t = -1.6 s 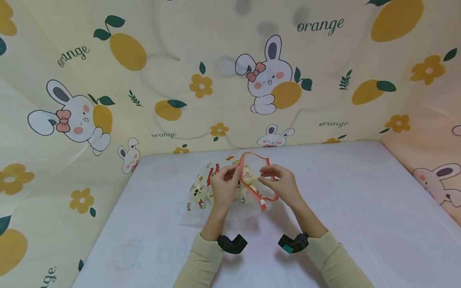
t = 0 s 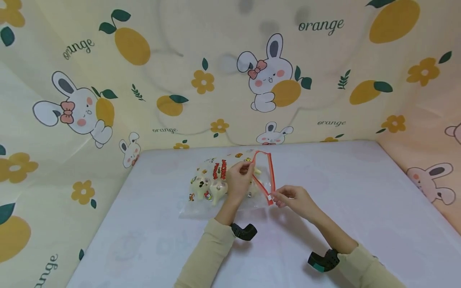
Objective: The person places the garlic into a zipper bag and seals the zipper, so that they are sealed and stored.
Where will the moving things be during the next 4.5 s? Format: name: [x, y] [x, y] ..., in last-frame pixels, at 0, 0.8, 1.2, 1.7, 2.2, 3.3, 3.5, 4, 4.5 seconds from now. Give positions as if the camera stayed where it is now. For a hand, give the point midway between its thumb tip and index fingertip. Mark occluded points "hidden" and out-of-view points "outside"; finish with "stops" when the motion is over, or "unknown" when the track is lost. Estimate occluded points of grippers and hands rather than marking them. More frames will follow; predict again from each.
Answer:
left hand: [258, 163] [263, 171] [266, 174] [265, 194] [274, 232] [279, 221] stops
right hand: [277, 197] [276, 207] [276, 213] [278, 216] [279, 217] [282, 200] [283, 191] [283, 183] [283, 210]

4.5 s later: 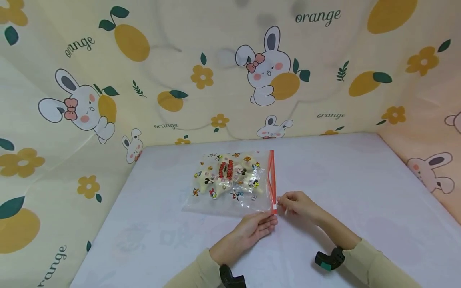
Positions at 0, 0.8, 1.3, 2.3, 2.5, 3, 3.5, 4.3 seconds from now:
left hand: [277, 212] [283, 215] [285, 218] [284, 217] [286, 215] stops
right hand: [283, 203] [279, 212] [279, 215] [280, 206] [279, 204] [278, 206] [278, 206] [277, 201]

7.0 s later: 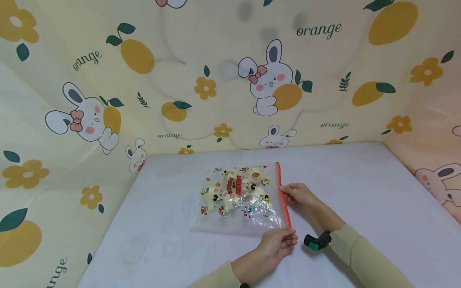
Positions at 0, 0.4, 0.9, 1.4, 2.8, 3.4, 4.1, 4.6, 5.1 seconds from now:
right hand: [284, 191] [284, 189] [284, 187] [283, 185] [283, 180] [284, 178] [283, 176] stops

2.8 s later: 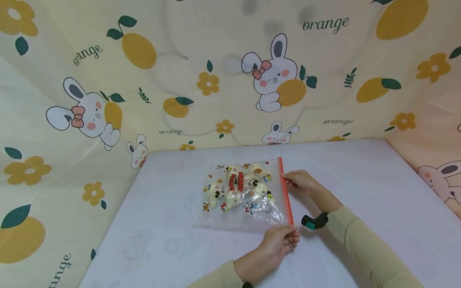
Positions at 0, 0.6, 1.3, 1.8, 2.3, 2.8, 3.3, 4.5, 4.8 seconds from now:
left hand: [302, 226] [302, 227] [302, 228] [302, 229] [303, 231] [304, 232] [305, 232] [309, 235] [310, 236]
right hand: [286, 177] [286, 175] [286, 173] [286, 172] [286, 171] [287, 170] [288, 169] [289, 165] [291, 163]

